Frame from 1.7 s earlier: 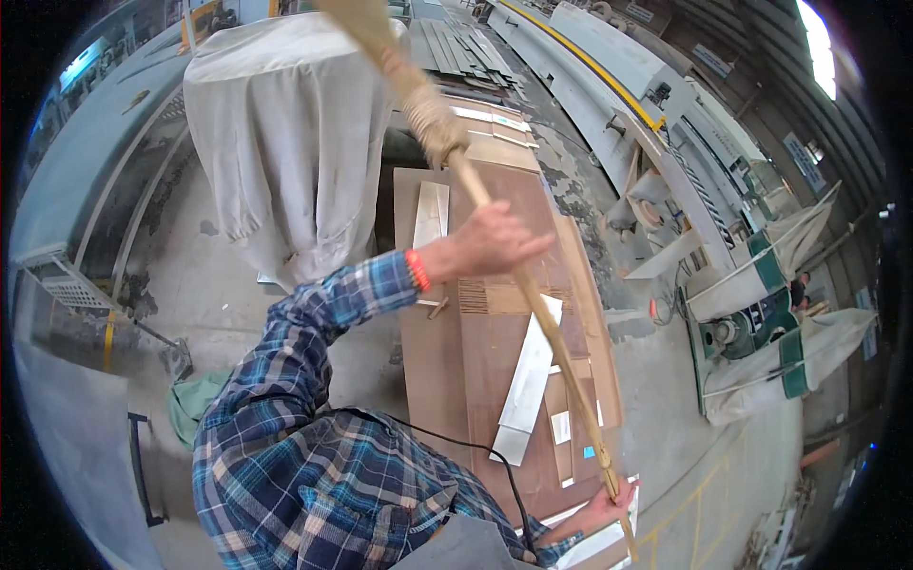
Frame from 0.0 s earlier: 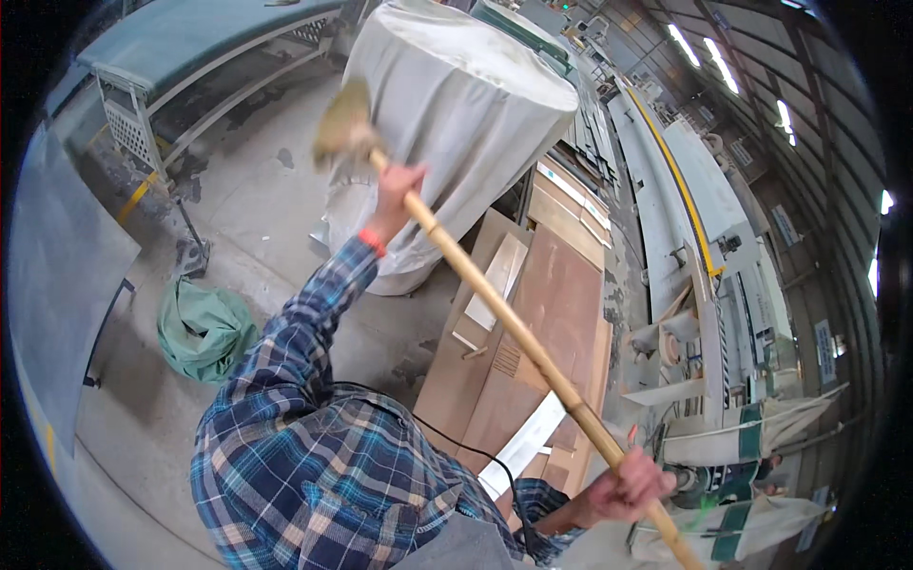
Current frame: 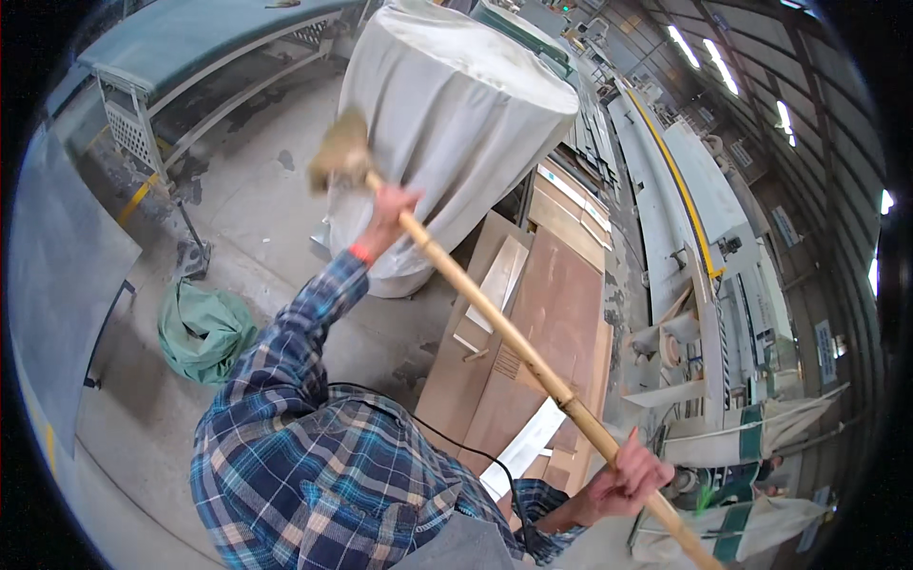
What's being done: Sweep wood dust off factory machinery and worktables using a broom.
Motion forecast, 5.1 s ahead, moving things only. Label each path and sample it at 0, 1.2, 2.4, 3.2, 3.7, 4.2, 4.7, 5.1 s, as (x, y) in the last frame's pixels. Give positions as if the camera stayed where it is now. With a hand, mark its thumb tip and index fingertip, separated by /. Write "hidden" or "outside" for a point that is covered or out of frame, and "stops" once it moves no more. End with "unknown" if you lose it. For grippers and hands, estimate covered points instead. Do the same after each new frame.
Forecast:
straw broom with bamboo handle: (445, 265) (637, 208) (644, 235) (586, 117) (512, 90) (538, 70) (565, 52) (593, 120)
left hand: (414, 205)/(424, 192) (646, 140)/(658, 105) (656, 186)/(680, 155) (615, 105)/(631, 89) (524, 76)/(538, 69) (529, 77)/(549, 58) (570, 54)/(587, 42) (577, 79)/(600, 65)

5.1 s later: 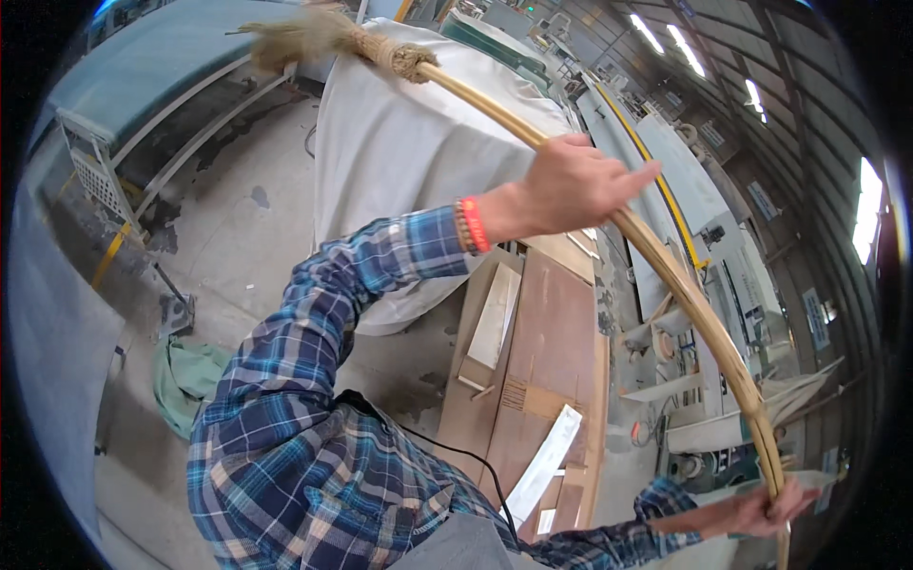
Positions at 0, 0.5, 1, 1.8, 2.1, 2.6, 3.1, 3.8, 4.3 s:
straw broom with bamboo handle: (631, 225) (639, 280) (611, 313) (501, 346) (465, 417) (441, 475) (442, 487) (384, 446) (458, 447)
left hand: (624, 185)/(652, 172) (629, 243)/(661, 226) (605, 276)/(628, 258) (529, 397)/(556, 388) (484, 466)/(494, 462) (481, 529)/(488, 525) (430, 479)/(437, 479) (368, 427)/(374, 423) (324, 440)/(331, 433)

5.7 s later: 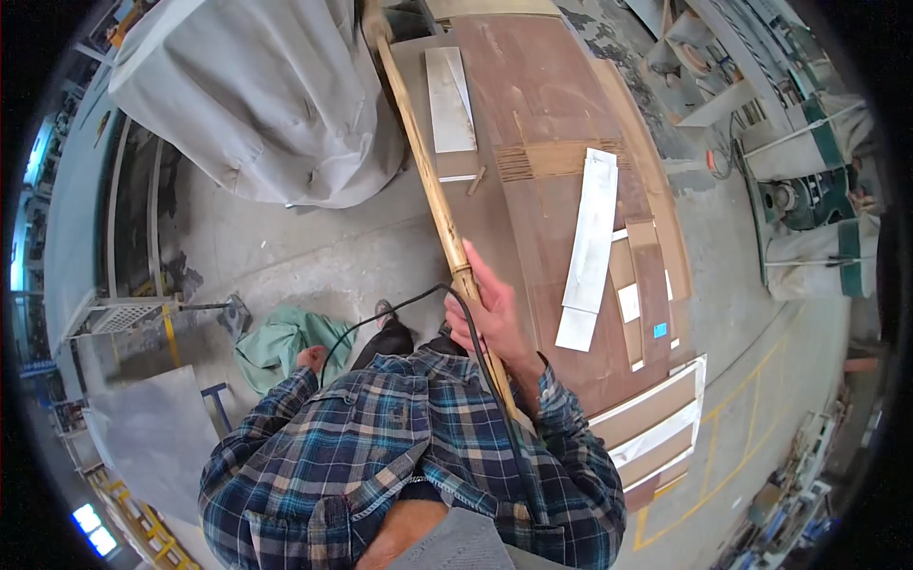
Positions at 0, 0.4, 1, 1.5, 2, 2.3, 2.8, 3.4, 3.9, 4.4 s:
straw broom with bamboo handle: (439, 211) (438, 200) (415, 234) (385, 199) (388, 207) (374, 104) (433, 170) (412, 69) (435, 109) (468, 41)
left hand: (324, 351)/(326, 344) (328, 297)/(328, 282) (316, 336)/(320, 331) (292, 322)/(296, 312) (283, 308)/(287, 302) (317, 246)/(324, 236) (332, 243)/(340, 235) (407, 61)/(420, 39) (405, 155)/(419, 113) (469, 20)/(462, 15)
right hand: (454, 298)/(465, 242) (464, 300)/(464, 261) (413, 287)/(418, 255) (381, 218)/(381, 205) (380, 258)/(394, 226) (378, 169)/(392, 134) (428, 192)/(429, 186) (424, 98)/(428, 79) (450, 152)/(448, 128) (493, 125)/(497, 85)

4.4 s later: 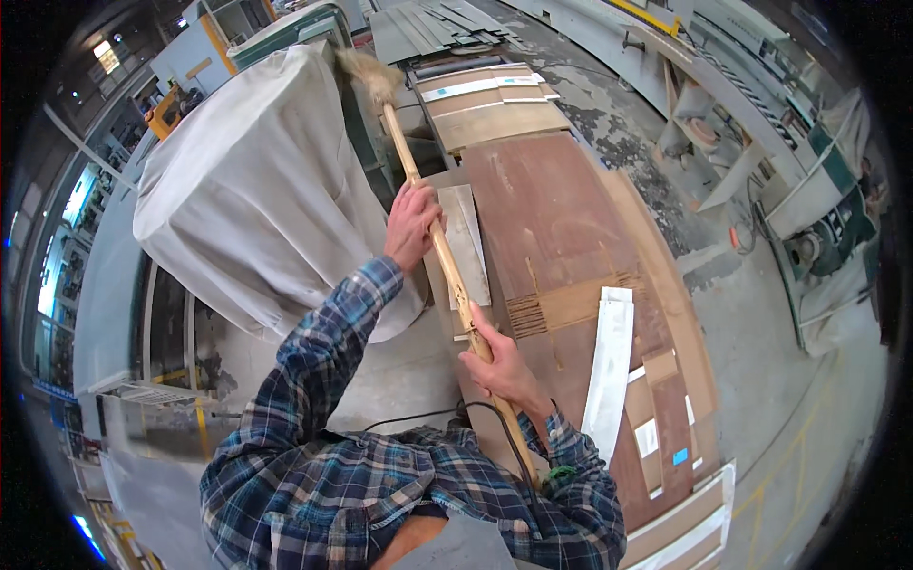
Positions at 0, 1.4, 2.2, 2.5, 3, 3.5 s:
straw broom with bamboo handle: (442, 254) (382, 90) (365, 43) (330, 61) (416, 64) (594, 123)
left hand: (446, 217)/(438, 213) (425, 65)/(413, 79) (412, 15)/(407, 1) (349, 24)/(345, 16) (428, 55)/(427, 30) (590, 101)/(611, 63)
right hand: (466, 359)/(474, 305) (509, 170)/(454, 112) (821, 344)/(828, 278) (547, 166)/(475, 111) (761, 215)/(735, 140) (754, 538)/(789, 533)

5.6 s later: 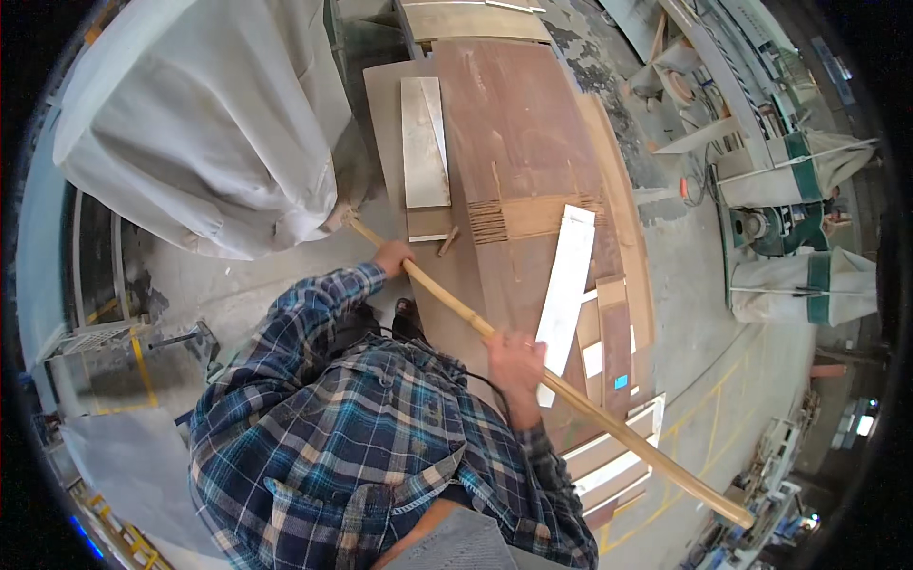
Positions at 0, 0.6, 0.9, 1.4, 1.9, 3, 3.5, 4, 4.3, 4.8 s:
straw broom with bamboo handle: (435, 289) (418, 305) (399, 338) (327, 321) (281, 352) (218, 418) (224, 418) (193, 417) (125, 364) (83, 247)
left hand: (405, 265)/(410, 261) (404, 283)/(409, 282) (395, 333)/(400, 334) (332, 306)/(332, 307) (310, 348)/(311, 344) (204, 437)/(201, 431) (208, 447)/(207, 442) (153, 395)/(150, 390) (120, 333)/(118, 327) (83, 226)/(86, 220)
right hand: (499, 337)/(513, 336) (477, 383)/(477, 376) (473, 396)/(469, 382) (424, 375)/(417, 355) (327, 399)/(326, 382) (241, 447)/(245, 449) (251, 454)/(254, 451) (207, 442)/(210, 442) (130, 380)/(132, 387) (80, 275)/(82, 267)

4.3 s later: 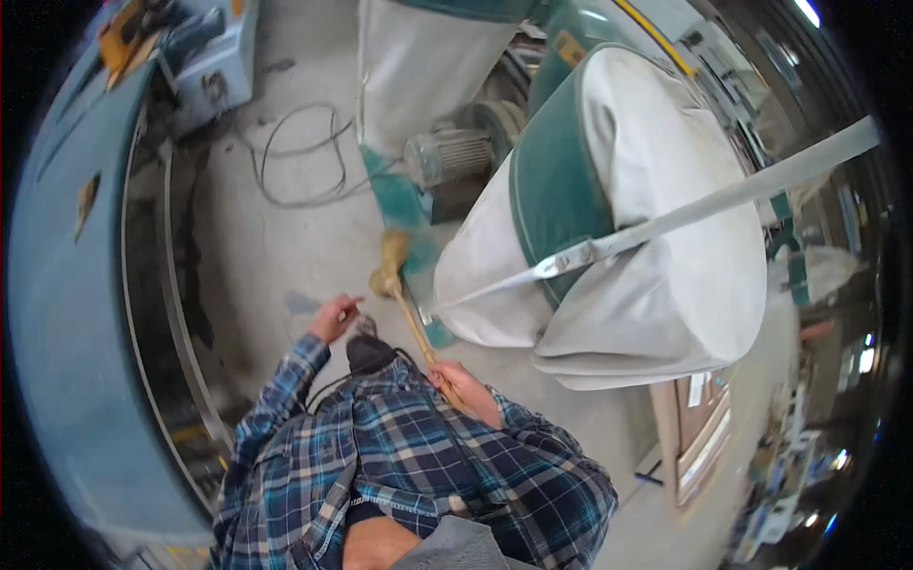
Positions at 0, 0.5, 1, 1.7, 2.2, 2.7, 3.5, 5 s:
straw broom with bamboo handle: (421, 339) (360, 152) (289, 102) (265, 71) (248, 67) outside outside outside
left hand: (352, 311)/(358, 298) (243, 153)/(251, 146) (223, 68)/(230, 65) (261, 3)/(269, 2) (291, 1)/(299, 1) (265, 0)/(270, 1) outside unknown
right hand: (434, 362)/(435, 375) (362, 182)/(359, 176) (275, 117)/(274, 119) (254, 73)/(254, 78) (227, 73)/(230, 75) outside unknown

